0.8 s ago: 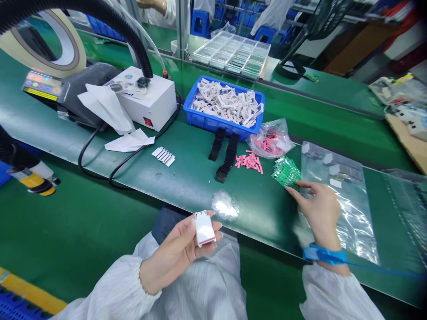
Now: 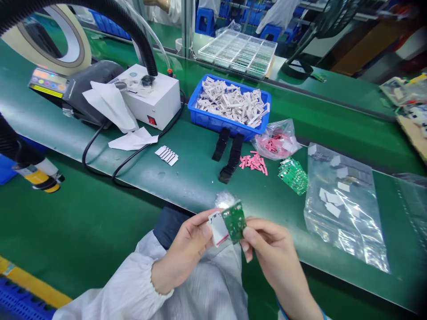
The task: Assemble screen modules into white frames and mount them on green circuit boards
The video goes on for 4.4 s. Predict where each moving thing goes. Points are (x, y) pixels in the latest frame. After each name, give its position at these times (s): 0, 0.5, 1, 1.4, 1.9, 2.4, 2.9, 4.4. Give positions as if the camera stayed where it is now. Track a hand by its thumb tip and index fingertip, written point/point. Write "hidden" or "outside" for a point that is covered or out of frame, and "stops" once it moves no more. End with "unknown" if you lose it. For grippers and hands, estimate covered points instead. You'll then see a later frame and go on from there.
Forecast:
white-framed screen module: (218, 228) (213, 235) (214, 242) (212, 244) (215, 243) (220, 241) (227, 250) hidden
green circuit board: (235, 222) (217, 224) (215, 230) (213, 235) (216, 235) (222, 235) (231, 243) (212, 236)
left hand: (212, 223)/(221, 211) (213, 231)/(224, 220) (212, 237)/(228, 225) (215, 246)/(227, 231) (220, 248)/(228, 221) (225, 255)/(226, 223) (236, 273)/(236, 232) (217, 260)/(228, 241)
right hand: (244, 232)/(240, 239) (229, 229)/(234, 225) (226, 234)/(236, 228) (224, 239)/(235, 230) (226, 240)/(233, 232) (225, 246)/(231, 231) (227, 254)/(225, 231) (220, 264)/(224, 221)

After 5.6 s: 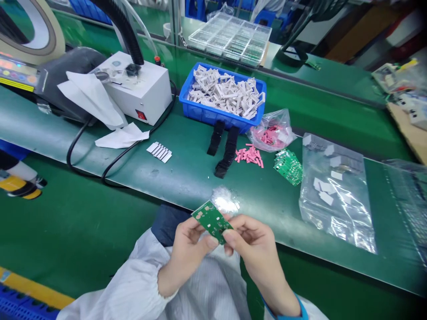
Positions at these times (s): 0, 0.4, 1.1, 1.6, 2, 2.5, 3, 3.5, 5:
green circuit board: (213, 222) (209, 209) (331, 94) (295, 96) (285, 94) (290, 74) stops
dark glass screen: hidden hidden hidden hidden hidden hidden hidden (221, 170) (230, 243)
left hand: (219, 237)/(225, 220) (216, 219)/(223, 217) (210, 178)/(203, 158) unknown
right hand: (221, 231)/(226, 240) (230, 229)/(232, 216) (320, 101)/(315, 118) (303, 88)/(296, 95) (291, 90)/(287, 99) (322, 103)/(309, 124) (221, 175)/(230, 178) (228, 171)/(227, 175) (256, 219)/(260, 218)

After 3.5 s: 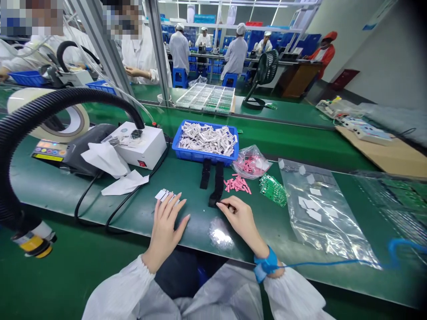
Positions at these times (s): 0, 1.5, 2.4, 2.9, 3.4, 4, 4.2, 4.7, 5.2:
dark glass screen: (213, 203) (223, 272) (223, 269) (221, 266) (199, 244) (230, 270) (227, 279) (232, 281) (234, 278)
left hand: (186, 217)/(187, 202) (226, 289)/(238, 260) (228, 289)/(235, 251) (227, 281)/(232, 255) (202, 243)/(209, 236) (216, 268)/(248, 275) (217, 271)/(243, 285) (225, 284)/(249, 286) (237, 291)/(247, 264)
right hand: (219, 203)/(220, 206) (243, 245)/(244, 243) (233, 258)/(229, 261) (234, 263)/(231, 270) (223, 232)/(218, 226) (221, 283)/(227, 257) (223, 298)/(229, 268) (241, 311)/(240, 268) (244, 264)/(241, 268)

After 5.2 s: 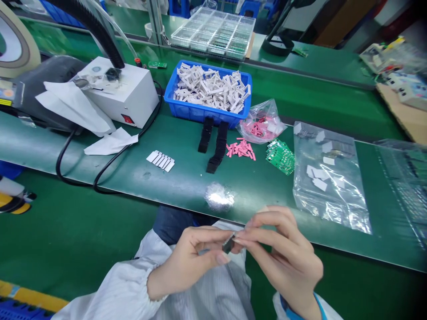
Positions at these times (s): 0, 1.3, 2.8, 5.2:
dark glass screen: (229, 244) (236, 258) (199, 198) hidden
left hand: (232, 257)/(246, 231) (245, 290)/(254, 243) (204, 208)/(196, 169) unknown
right hand: (242, 230)/(239, 234) (248, 240)/(248, 248) (218, 199)/(215, 187) unknown

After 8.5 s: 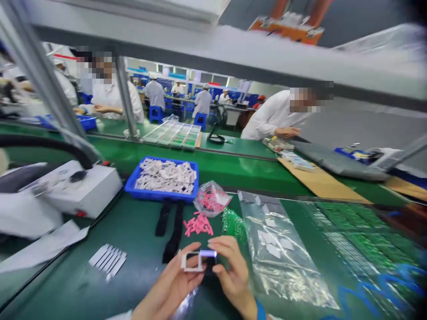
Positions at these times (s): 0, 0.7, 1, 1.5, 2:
dark glass screen: (208, 260) (193, 263) (192, 264) (192, 267) (190, 271)
white plastic frame: (192, 262) (191, 264) (191, 265) (191, 268) (189, 271)
right hand: (215, 273)/(209, 249) (200, 268)/(196, 252) (201, 268)/(197, 254) (202, 275)/(197, 257) (197, 275)/(194, 261)

